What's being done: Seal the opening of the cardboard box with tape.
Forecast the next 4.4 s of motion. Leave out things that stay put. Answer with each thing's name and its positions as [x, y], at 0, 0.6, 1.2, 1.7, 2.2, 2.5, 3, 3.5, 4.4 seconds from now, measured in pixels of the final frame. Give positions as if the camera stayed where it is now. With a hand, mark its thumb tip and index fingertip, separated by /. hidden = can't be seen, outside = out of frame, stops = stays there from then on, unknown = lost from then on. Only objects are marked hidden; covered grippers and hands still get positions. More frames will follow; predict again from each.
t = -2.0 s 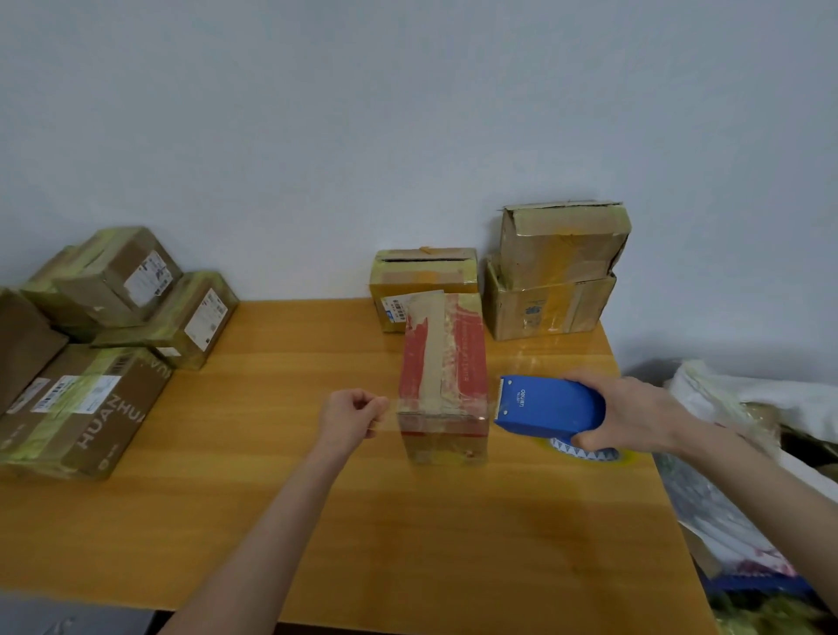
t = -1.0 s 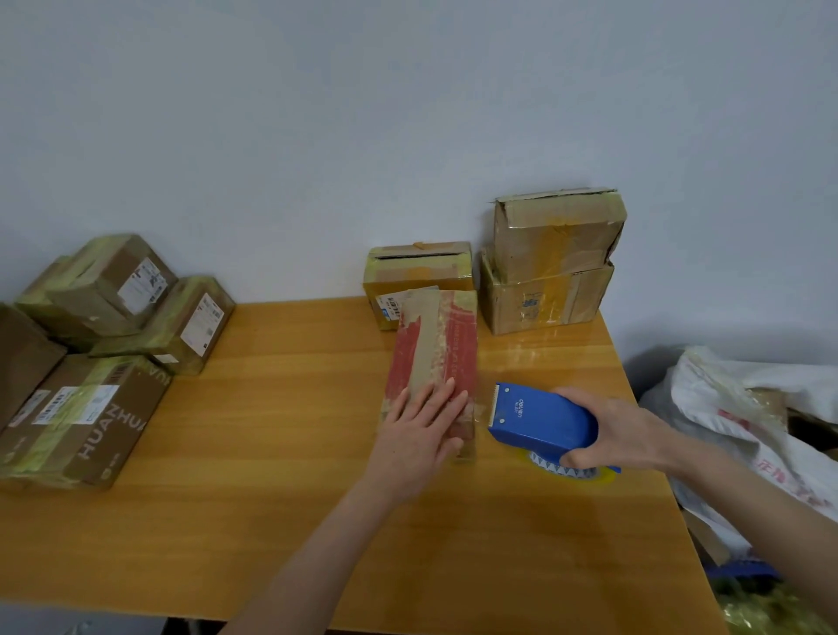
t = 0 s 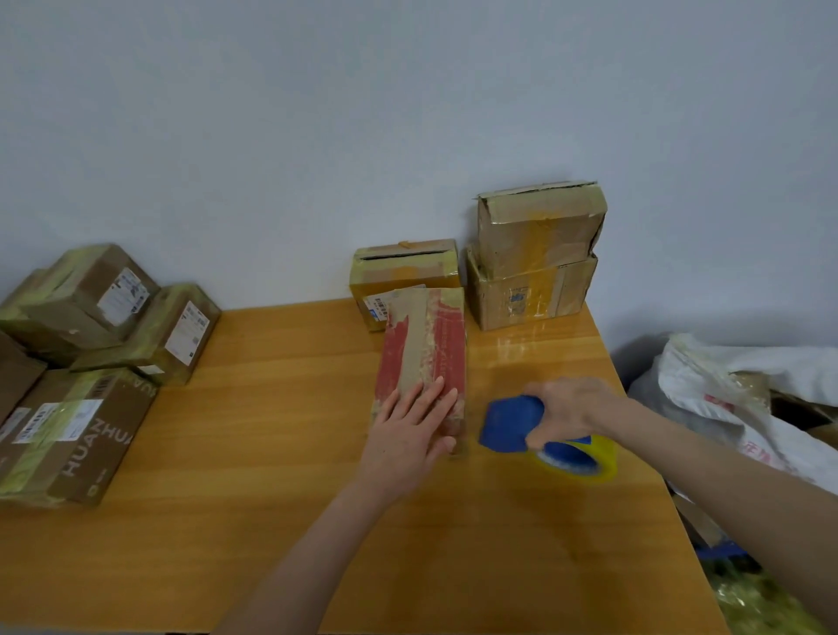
red and brown cardboard box: [422, 371] [420, 371] [418, 373] [425, 375] [436, 376] [437, 376] [436, 370] [438, 371] [349, 363]
blue tape dispenser with yellowish tape roll: [547, 435] [564, 453] [580, 448] stops
left hand: [453, 433]/[453, 386] [463, 434]/[456, 384] [422, 397]/[386, 366] [397, 398]/[386, 378] [377, 401]/[375, 388] [396, 420]/[388, 404] [433, 423]/[394, 376] [393, 414]/[389, 380] [311, 392]/[298, 391]
right hand: [536, 450]/[532, 424] [562, 429]/[563, 447] [443, 405]/[451, 366] [454, 393]/[457, 382] [488, 391]/[488, 392] [471, 417]/[483, 375] [434, 418]/[465, 371] [466, 419]/[464, 368] [333, 424]/[368, 378]

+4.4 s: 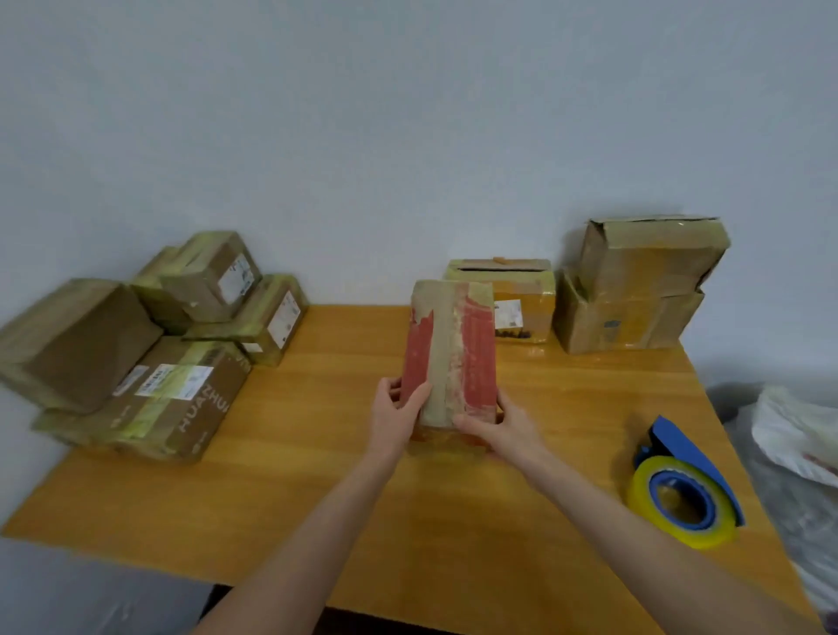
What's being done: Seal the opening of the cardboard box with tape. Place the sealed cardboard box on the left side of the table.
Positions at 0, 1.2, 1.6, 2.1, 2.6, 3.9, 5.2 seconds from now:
red and brown cardboard box: [450, 363] [299, 315] [293, 319] stops
blue tape dispenser with yellowish tape roll: [685, 487] [685, 487] [685, 487] [685, 487] [685, 487] [673, 483] [593, 379]
small brown cardboard box with white label: [505, 299] [505, 299] [505, 299] [498, 293] [500, 369] [565, 437] [577, 452]
left hand: [428, 382]/[410, 380] [285, 294]/[283, 281] [403, 301]/[399, 286] [477, 298]/[445, 290] [458, 356]/[439, 362] [511, 420]/[473, 385] [497, 357]/[503, 374]
right hand: [449, 415]/[475, 378] [299, 313]/[337, 303] [450, 302]/[483, 289] [515, 298]/[558, 287] [541, 367]/[570, 367] [666, 472]/[669, 474] [607, 406]/[585, 360]

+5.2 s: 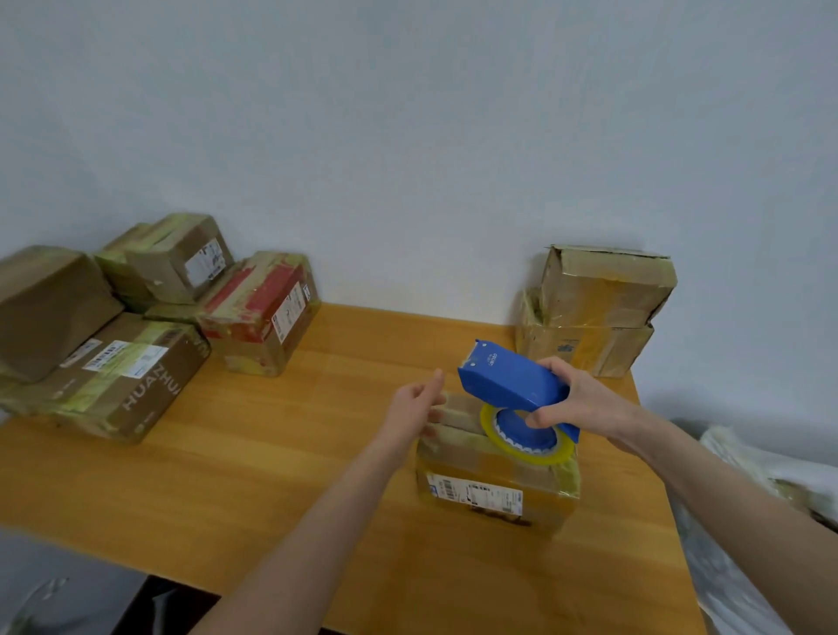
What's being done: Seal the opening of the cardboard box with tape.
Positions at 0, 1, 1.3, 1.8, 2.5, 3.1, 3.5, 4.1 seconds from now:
blue tape dispenser with yellowish tape roll: [521, 399] [504, 405] [537, 416] [534, 420] [534, 422] [576, 431] [576, 433] [611, 449]
left hand: [437, 369]/[444, 386] [436, 387]/[437, 396] [391, 396]/[396, 412] [415, 423]/[408, 423] [484, 455]/[468, 405] [483, 473]/[470, 407] [492, 438]/[489, 401] [504, 462]/[494, 406]
right hand: [528, 427]/[519, 380] [507, 425]/[496, 376] [535, 430]/[525, 382] [529, 433]/[522, 385] [525, 433]/[521, 381] [555, 435]/[553, 390] [553, 435]/[549, 390] [606, 467]/[585, 414]

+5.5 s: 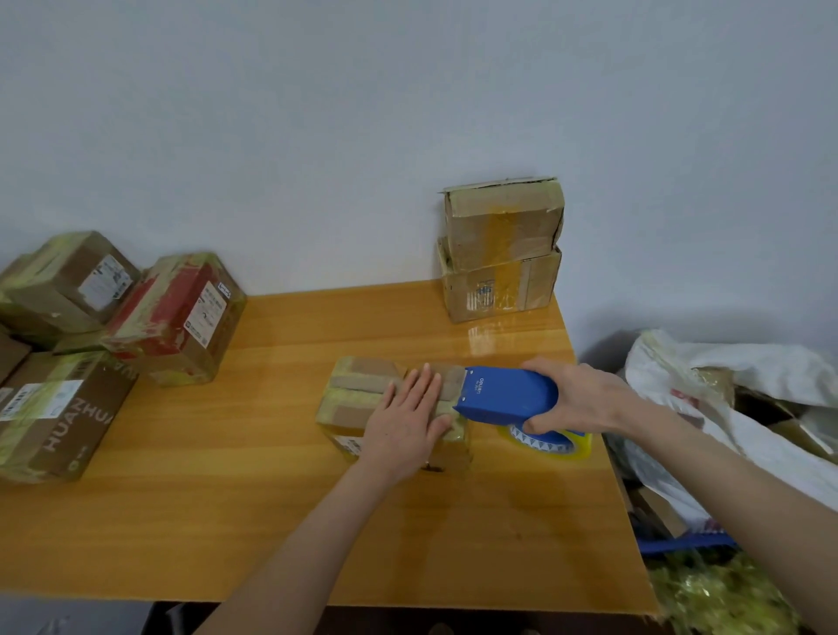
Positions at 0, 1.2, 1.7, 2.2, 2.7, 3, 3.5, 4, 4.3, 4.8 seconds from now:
blue tape dispenser with yellowish tape roll: [524, 408] [537, 422] [550, 414] [519, 410] [508, 359] [477, 358] [479, 374] [510, 365] [507, 336] [499, 333]
small brown cardboard box with white label: [394, 412] [398, 408] [399, 408] [396, 410] [400, 408] [398, 402] [393, 379] [430, 377] [446, 381] [436, 382]
left hand: [450, 413]/[438, 368] [478, 420]/[471, 374] [480, 421]/[470, 374] [471, 414]/[453, 370] [416, 408]/[366, 373] [389, 389]/[377, 354] [437, 441]/[428, 372] [424, 439]/[421, 371] [440, 434]/[433, 373] [432, 432]/[423, 372]
right hand: [519, 424]/[513, 371] [536, 437]/[518, 400] [526, 411]/[535, 396] [509, 395]/[524, 389] [496, 363]/[516, 348] [463, 369]/[484, 333] [464, 380]/[487, 354] [505, 368]/[517, 338] [503, 344]/[519, 310] [508, 342]/[506, 315]

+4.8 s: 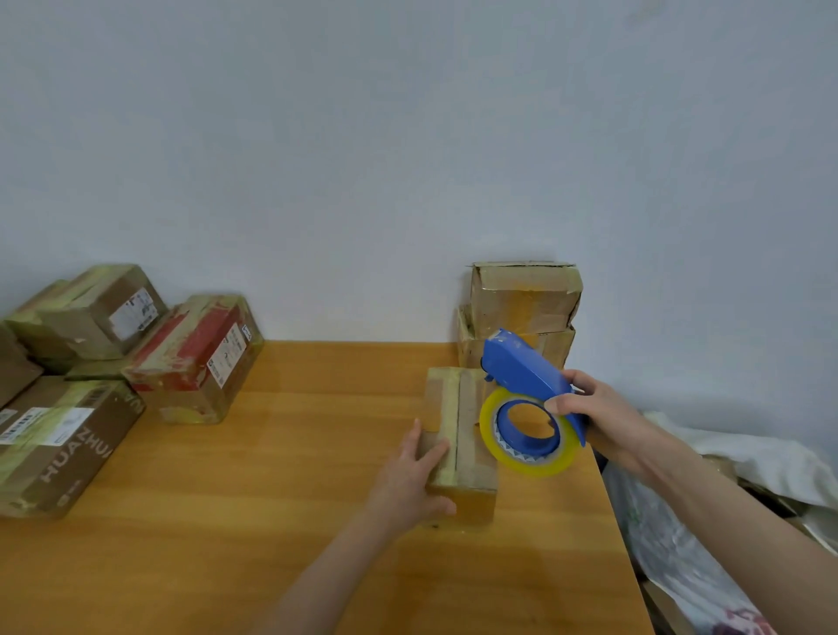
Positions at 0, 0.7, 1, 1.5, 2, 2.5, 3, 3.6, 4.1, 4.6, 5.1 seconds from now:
blue tape dispenser with yellowish tape roll: [530, 402] [535, 431] [527, 444] [545, 471] [584, 502] [554, 501] [509, 494] [527, 493] [525, 499] [542, 482] [518, 491]
small brown cardboard box with white label: [460, 444] [459, 449] [459, 449] [459, 449] [459, 449] [459, 449] [427, 435] [431, 430] [434, 429] [432, 429] [422, 428]
left hand: [452, 496]/[446, 433] [468, 418]/[470, 420] [453, 421]/[450, 425] [405, 433]/[403, 444] [407, 456]/[406, 469] [407, 464]/[406, 457] [392, 455]/[378, 436] [443, 487]/[449, 445] [445, 487]/[451, 445] [443, 486]/[448, 444] [425, 477]/[417, 433]
right hand: [541, 412]/[535, 385] [560, 447]/[531, 404] [538, 463]/[518, 408] [556, 499]/[528, 434] [600, 533]/[577, 473] [564, 531]/[539, 469] [517, 522]/[497, 464] [529, 519]/[507, 449] [526, 518]/[496, 456] [520, 481]/[512, 449] [529, 463]/[531, 472]

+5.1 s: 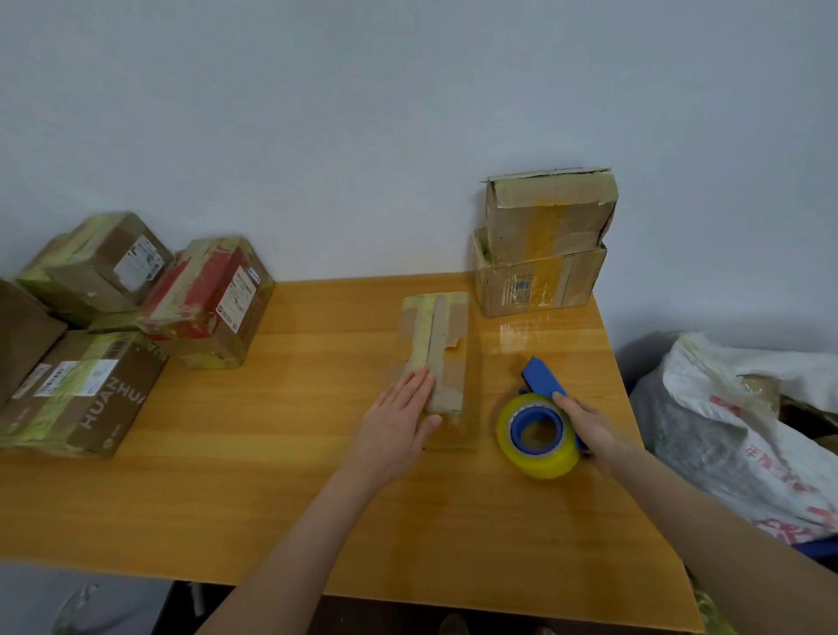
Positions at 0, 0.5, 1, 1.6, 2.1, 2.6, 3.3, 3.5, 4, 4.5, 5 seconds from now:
blue tape dispenser with yellowish tape roll: [540, 422] [550, 419] [550, 419] [550, 419] [550, 419] [550, 419] [550, 419] [550, 419] [547, 423] [544, 428] [581, 368]
small brown cardboard box with white label: [433, 365] [437, 363] [438, 364] [441, 362] [441, 356] [439, 359] [427, 383] [420, 386] [451, 364] [455, 364] [453, 373]
left hand: [440, 415]/[430, 369] [443, 412]/[434, 374] [415, 402]/[387, 382] [411, 410]/[401, 406] [436, 409]/[409, 368] [400, 398]/[398, 368] [369, 386]/[385, 342] [411, 393]/[372, 372] [470, 426]/[453, 372] [464, 424]/[457, 376] [462, 382]/[442, 348]
right hand: [552, 394]/[554, 402] [449, 409]/[462, 368] [456, 391]/[482, 362] [468, 418]/[484, 372] [437, 408]/[467, 380] [465, 419]/[462, 378] [463, 382]/[484, 330] [450, 384]/[473, 356] [553, 420]/[575, 413] [543, 428]/[561, 425] [569, 373]/[582, 353]

